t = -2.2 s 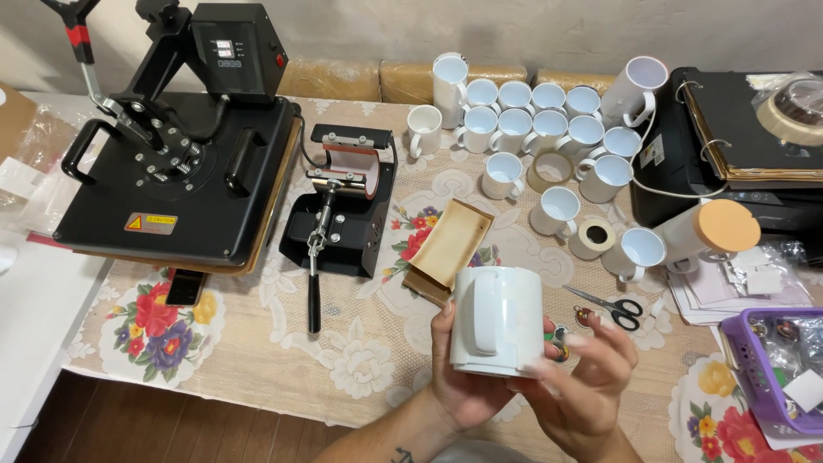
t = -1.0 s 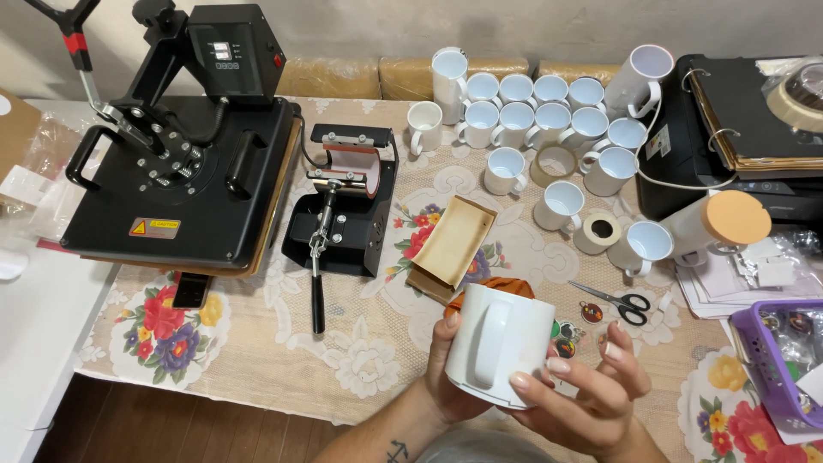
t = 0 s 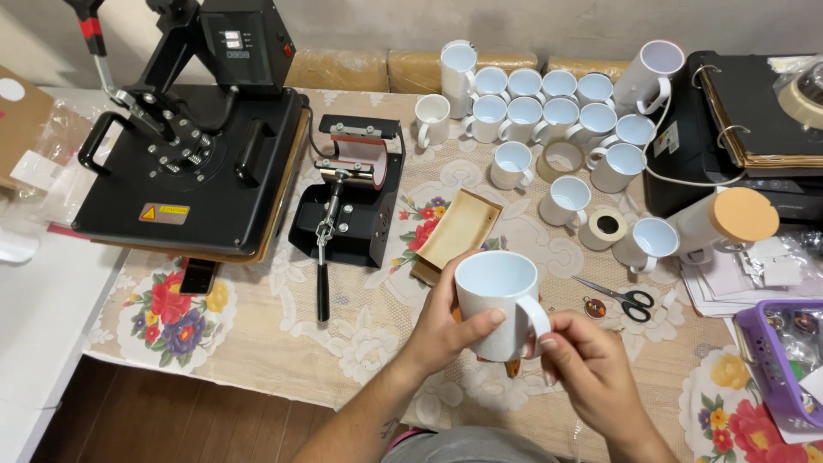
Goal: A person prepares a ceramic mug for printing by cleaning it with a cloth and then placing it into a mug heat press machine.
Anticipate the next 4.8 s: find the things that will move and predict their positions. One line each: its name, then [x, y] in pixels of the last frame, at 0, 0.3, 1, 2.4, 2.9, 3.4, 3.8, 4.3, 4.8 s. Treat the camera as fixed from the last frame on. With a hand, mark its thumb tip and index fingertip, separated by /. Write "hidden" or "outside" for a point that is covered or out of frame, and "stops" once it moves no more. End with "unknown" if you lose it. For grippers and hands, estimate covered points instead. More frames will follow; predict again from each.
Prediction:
white ceramic mug: [498, 304] [497, 314] [501, 311] [419, 310] stops
orange cloth: [511, 365] [511, 365] [511, 365] [495, 322] [591, 317] [532, 285] [513, 313] [509, 308] [522, 344]
left hand: [499, 316]/[484, 254] [507, 327]/[480, 254] [512, 355]/[466, 243] [450, 345]/[406, 283] [472, 284]/[519, 295] [483, 302]/[481, 277] [464, 310]/[432, 249] [444, 300]/[451, 271] [521, 358]/[516, 293]
right hand: [547, 337]/[534, 341] [544, 342]/[532, 346] [558, 350]/[542, 347] [513, 280]/[513, 278] [662, 239]/[626, 227] [616, 297]/[582, 281] [581, 333]/[601, 284] [569, 332]/[573, 308] [538, 309]/[538, 289]

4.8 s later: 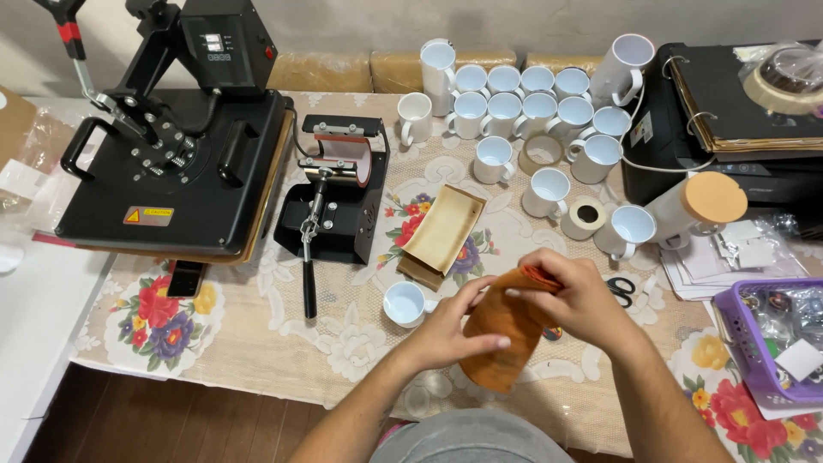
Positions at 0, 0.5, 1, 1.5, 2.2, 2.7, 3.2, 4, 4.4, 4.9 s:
white ceramic mug: [405, 305] [405, 305] [405, 305] [405, 305] [380, 303] [391, 306] [395, 304] [411, 283] [423, 286] [416, 293]
orange cloth: [504, 328] [489, 305] [492, 328] [494, 311] [419, 293] [410, 306] [405, 306] hidden hidden [434, 318]
left hand: [503, 341]/[497, 279] [444, 267]/[474, 265] [471, 310]/[471, 285] [449, 302]/[460, 264] [409, 320]/[391, 273] [415, 339]/[387, 280] [412, 333]/[408, 284] [423, 316]/[436, 267] [424, 316]/[445, 276] [418, 326]/[437, 289]
right hand: [518, 292]/[517, 273] [464, 329]/[469, 302] [512, 318]/[492, 284] [499, 315]/[493, 284] [418, 312]/[414, 278] [410, 326]/[405, 291] [410, 310]/[408, 308] [436, 301]/[433, 303] [433, 314]/[439, 314] [418, 320]/[416, 323]

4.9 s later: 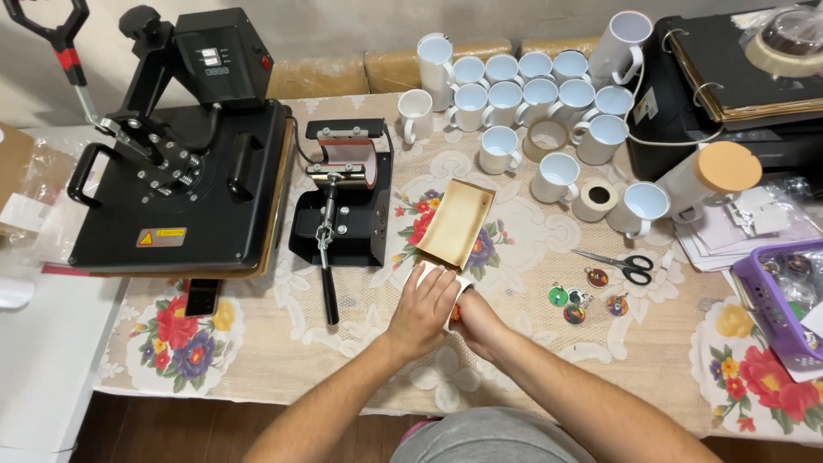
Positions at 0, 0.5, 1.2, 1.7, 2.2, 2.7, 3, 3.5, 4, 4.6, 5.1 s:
white ceramic mug: [440, 289] [461, 287] [524, 295] [531, 253] [534, 279] [487, 320] [494, 303] [514, 267] [526, 265] [550, 275] [533, 248]
orange cloth: [455, 313] hidden hidden [662, 257] [555, 263] [544, 249] stops
dark brown wrap sheet: [430, 264] [430, 264] [430, 264] [430, 264] [430, 264] [430, 264] [430, 264] [438, 262] [438, 272] [432, 216] [482, 164]
left hand: [441, 322]/[459, 283] [466, 311]/[492, 277] [528, 320]/[560, 272] [536, 272]/[509, 231] [555, 325]/[502, 251] [495, 330]/[476, 287] [466, 283]/[459, 274] [436, 256]/[440, 263] [429, 270]/[428, 281] [422, 210]/[420, 215] [450, 150]/[448, 149]
right hand: [440, 315]/[438, 319] [471, 309]/[473, 311] [515, 318]/[517, 324] [681, 243]/[672, 221] [552, 273]/[544, 257] [526, 316]/[518, 311] [529, 312]/[525, 307] [548, 281]/[545, 276] [559, 279]/[557, 274] [580, 291]/[576, 286] [576, 263]/[565, 258]

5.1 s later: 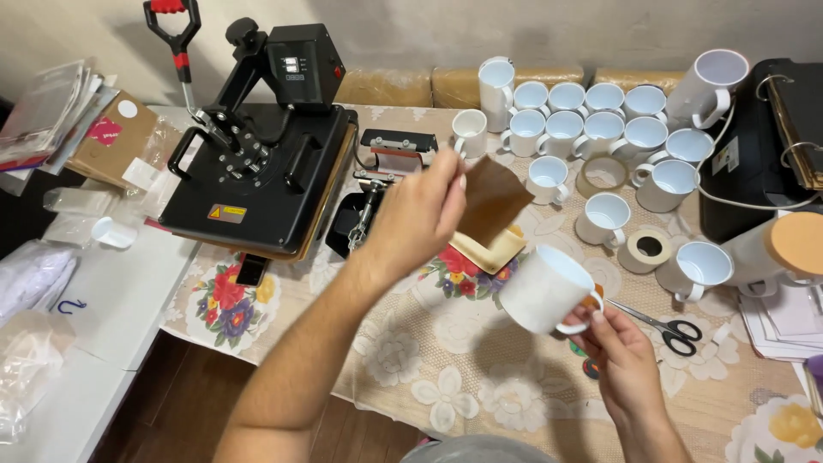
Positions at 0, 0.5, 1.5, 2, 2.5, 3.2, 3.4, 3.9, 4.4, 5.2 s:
white ceramic mug: [548, 289] [537, 268] [481, 393] [487, 308] [473, 302] [467, 303] [465, 320] [496, 320] [490, 324] [477, 278]
dark brown wrap sheet: [490, 201] [519, 271] [497, 334] [474, 361] [466, 315] [493, 294] [498, 309] [505, 313] [495, 311] [481, 297]
left hand: [460, 183]/[459, 182] [529, 311]/[529, 303] [396, 462]/[413, 382] [521, 361]/[418, 266] [465, 296]/[469, 247] [493, 356]/[422, 260] [487, 373]/[400, 267] [487, 379]/[436, 326] [461, 323]/[477, 317] [513, 318]/[468, 247]
right hand: [596, 315]/[587, 307] [571, 305]/[564, 296] [572, 409]/[558, 381] [553, 348]/[550, 327] [500, 375]/[508, 304] [510, 348]/[519, 340] [513, 353]/[516, 348] [536, 360]/[534, 361] [514, 369]/[509, 356] [509, 300]/[524, 284]

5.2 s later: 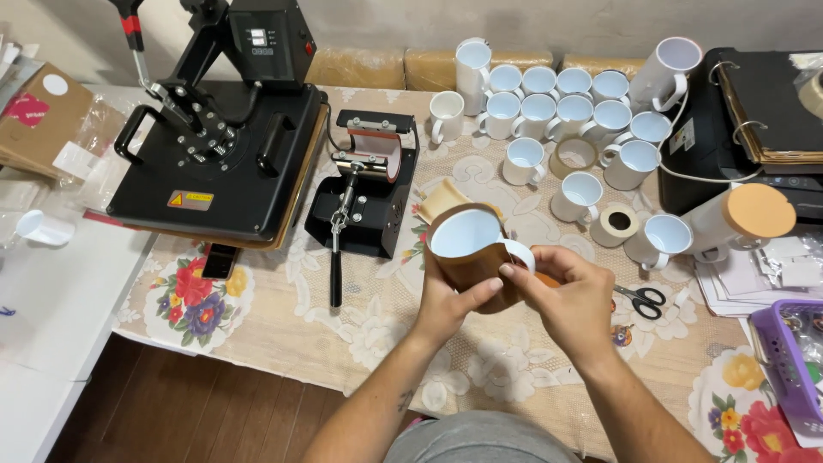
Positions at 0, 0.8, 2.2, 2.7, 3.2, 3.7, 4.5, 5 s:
white ceramic mug: [473, 253] [478, 248] [532, 309] [505, 286] [487, 282] [483, 297] [463, 305] [455, 311]
dark brown wrap sheet: [478, 271] [475, 252] [528, 331] [518, 268] [498, 299] [492, 314] [501, 296] [498, 305]
beige wrap sheet: [444, 201] [444, 201] [461, 217] [488, 254] [471, 266] [479, 300] [487, 262] [475, 257]
left hand: [513, 289]/[461, 225] [474, 258]/[478, 225] [441, 231]/[427, 239] [456, 295]/[459, 289] [482, 310]/[458, 246] [482, 331]/[475, 260] [481, 348]/[455, 259] [471, 351]/[447, 261]
right hand: [506, 272]/[520, 256] [535, 315]/[528, 236] [550, 338]/[566, 328] [519, 305]/[529, 302] [514, 314]/[525, 305] [518, 326]/[533, 314] [512, 327]/[522, 328] [502, 339]/[514, 332]

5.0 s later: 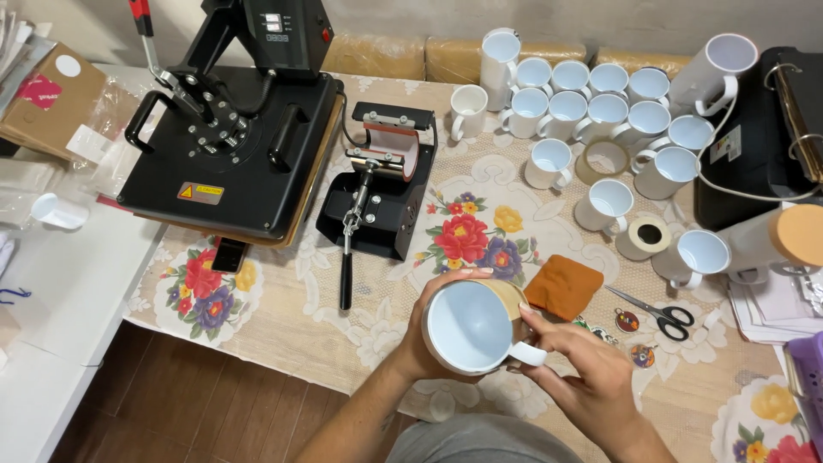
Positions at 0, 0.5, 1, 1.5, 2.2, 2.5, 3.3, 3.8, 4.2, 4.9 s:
white ceramic mug: [471, 327] [437, 285] [454, 286] [448, 164] [436, 157] [427, 156] [387, 144] [385, 139] [387, 130] [387, 130]
dark brown wrap sheet: [518, 324] [448, 249] [453, 252] [432, 145] [422, 150] [412, 149] [382, 148] [381, 144] [384, 132] [384, 132]
beige wrap sheet: [507, 298] [468, 274] [462, 315] [453, 176] [440, 173] [435, 173] hidden hidden hidden hidden
mug press lever with black grip: [346, 280] [346, 280] [346, 280] [351, 281] [363, 282] [363, 282] [371, 292] [324, 269] [330, 224] [349, 135]
left hand: [486, 373]/[465, 274] [454, 325]/[429, 244] [476, 318]/[445, 259] [349, 296]/[344, 279] [363, 294]/[366, 296] [364, 295]/[366, 295] [377, 318]/[364, 289] [338, 286]/[331, 263] [341, 232]/[346, 227] [368, 146]/[354, 146]
right hand: [519, 360]/[534, 353] [483, 312]/[498, 309] [492, 315]/[498, 295] [468, 166]/[476, 162] [446, 160]/[453, 157] [441, 162]/[443, 155] [405, 148]/[404, 140] [404, 143]/[401, 137] [405, 102]/[414, 84] [502, 197]/[511, 193]

